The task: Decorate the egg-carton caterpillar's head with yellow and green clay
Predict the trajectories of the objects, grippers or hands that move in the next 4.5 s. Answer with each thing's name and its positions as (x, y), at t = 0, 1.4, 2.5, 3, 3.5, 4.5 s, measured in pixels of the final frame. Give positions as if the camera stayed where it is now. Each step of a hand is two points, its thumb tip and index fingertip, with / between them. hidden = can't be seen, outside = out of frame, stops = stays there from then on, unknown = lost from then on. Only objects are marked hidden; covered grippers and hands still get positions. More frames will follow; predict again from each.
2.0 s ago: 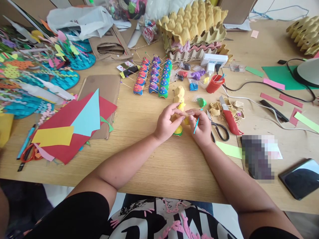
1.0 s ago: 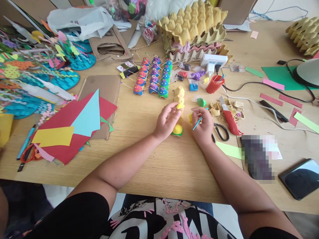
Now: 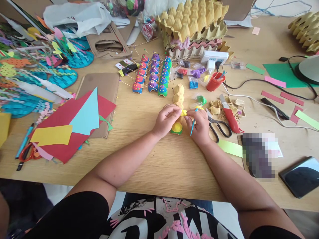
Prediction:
left hand: (182, 110)/(182, 114) (181, 109)/(184, 111) (178, 109)/(182, 110) (185, 115)/(185, 117) (184, 113)/(182, 117) (184, 113)/(182, 114)
right hand: (183, 116)/(184, 118) (190, 115)/(189, 120) (188, 115)/(188, 121) (187, 117)/(189, 126) (188, 115)/(187, 123) (189, 113)/(188, 120)

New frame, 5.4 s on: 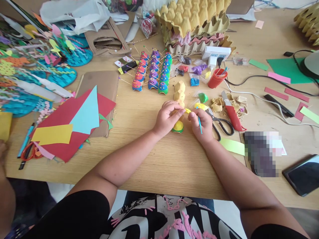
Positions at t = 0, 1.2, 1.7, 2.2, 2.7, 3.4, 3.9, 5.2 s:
small piece of yellow clay: (187, 111) (188, 114) (187, 111) (183, 110) (180, 112) stops
thin blue sculpting tool: (200, 123) (196, 123) (198, 123) (196, 122) (193, 121) (193, 120) (191, 120) (189, 121)
left hand: (185, 109)/(182, 111) (186, 110)/(186, 112) (184, 108)/(184, 108) (180, 105)/(180, 106) (176, 109)/(178, 105) (176, 111)/(177, 107) (176, 108)/(177, 106) (179, 111)/(178, 105)
right hand: (190, 112)/(190, 120) (184, 114)/(186, 118) (186, 112)/(187, 117) (185, 112)/(187, 117) (182, 111)/(185, 118) (181, 113)/(186, 118) (182, 115)/(185, 116) (177, 115)/(178, 112)

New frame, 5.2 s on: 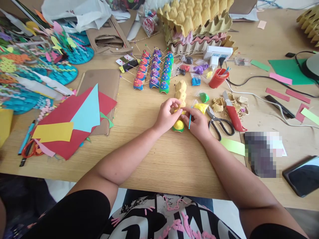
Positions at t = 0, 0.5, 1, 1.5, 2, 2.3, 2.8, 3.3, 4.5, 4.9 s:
egg-carton caterpillar strip: (181, 104) (181, 104) (181, 105) (190, 95) (185, 97) (183, 98) (185, 97) (187, 99) stops
small piece of yellow clay: (179, 111) (182, 112) (181, 112) (188, 107) (186, 109) (184, 107) (184, 107) (185, 109) stops
thin blue sculpting tool: (190, 120) (190, 120) (188, 120) (196, 119) (193, 120) (196, 120) (200, 117) (203, 117) stops
left hand: (180, 110)/(179, 104) (180, 108)/(180, 105) (181, 103)/(180, 105) (181, 99)/(178, 101) (184, 106)/(181, 95) (182, 102)/(182, 94) (182, 104)/(183, 95) (183, 105)/(185, 95) (184, 107)/(185, 95) (183, 102)/(187, 95)
right hand: (178, 114)/(179, 112) (179, 114)/(179, 112) (177, 115)/(177, 111) (184, 111)/(187, 104) (181, 113)/(183, 106) (186, 113)/(186, 105) (192, 108)/(193, 113) (190, 109)/(193, 112) (192, 110)/(194, 114) (193, 110)/(195, 112)

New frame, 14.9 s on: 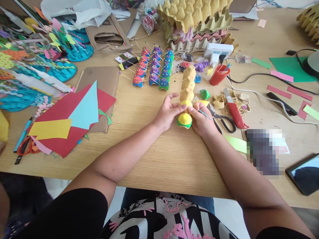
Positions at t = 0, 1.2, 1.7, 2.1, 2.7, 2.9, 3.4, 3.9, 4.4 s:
left hand: (189, 103)/(178, 95) (187, 104)/(186, 98) stops

